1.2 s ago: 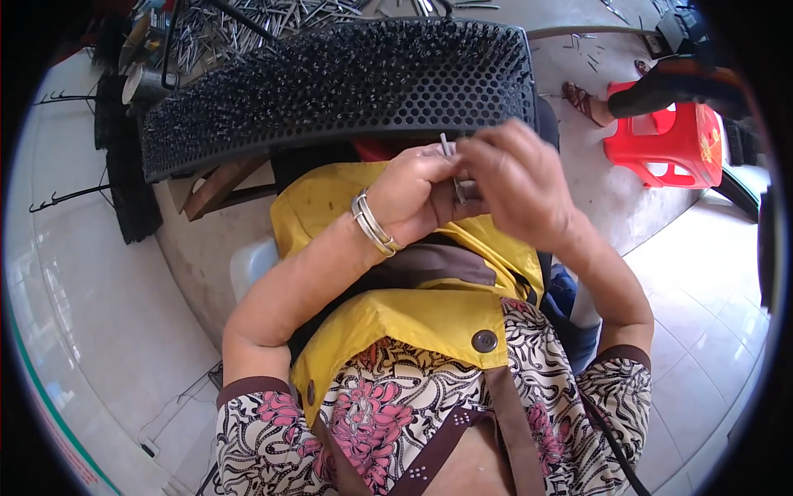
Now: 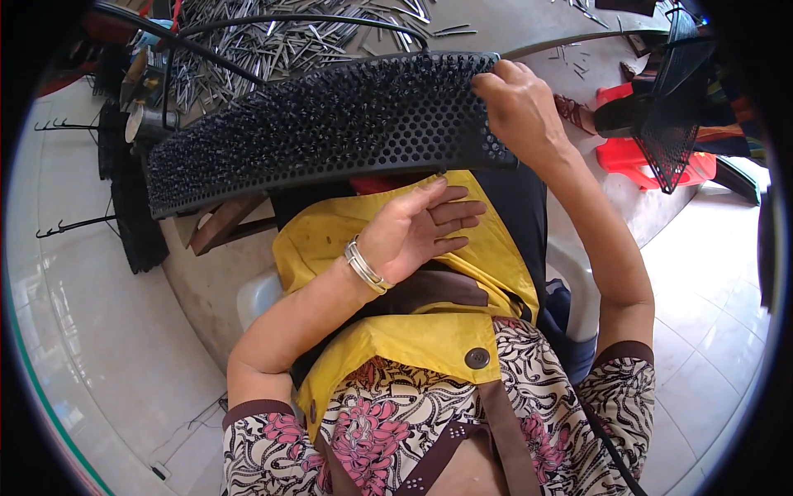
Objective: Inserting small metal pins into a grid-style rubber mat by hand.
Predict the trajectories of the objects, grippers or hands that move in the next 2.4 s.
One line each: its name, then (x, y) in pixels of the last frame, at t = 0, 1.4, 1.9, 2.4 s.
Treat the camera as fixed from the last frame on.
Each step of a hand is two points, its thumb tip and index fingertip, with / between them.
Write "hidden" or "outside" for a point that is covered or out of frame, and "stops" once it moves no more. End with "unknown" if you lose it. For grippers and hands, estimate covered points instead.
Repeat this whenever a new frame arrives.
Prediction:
left hand: (437, 180)/(469, 194) outside outside outside
right hand: (487, 90)/(479, 80) (551, 203)/(552, 180) (542, 202)/(544, 179) (536, 218)/(542, 195)

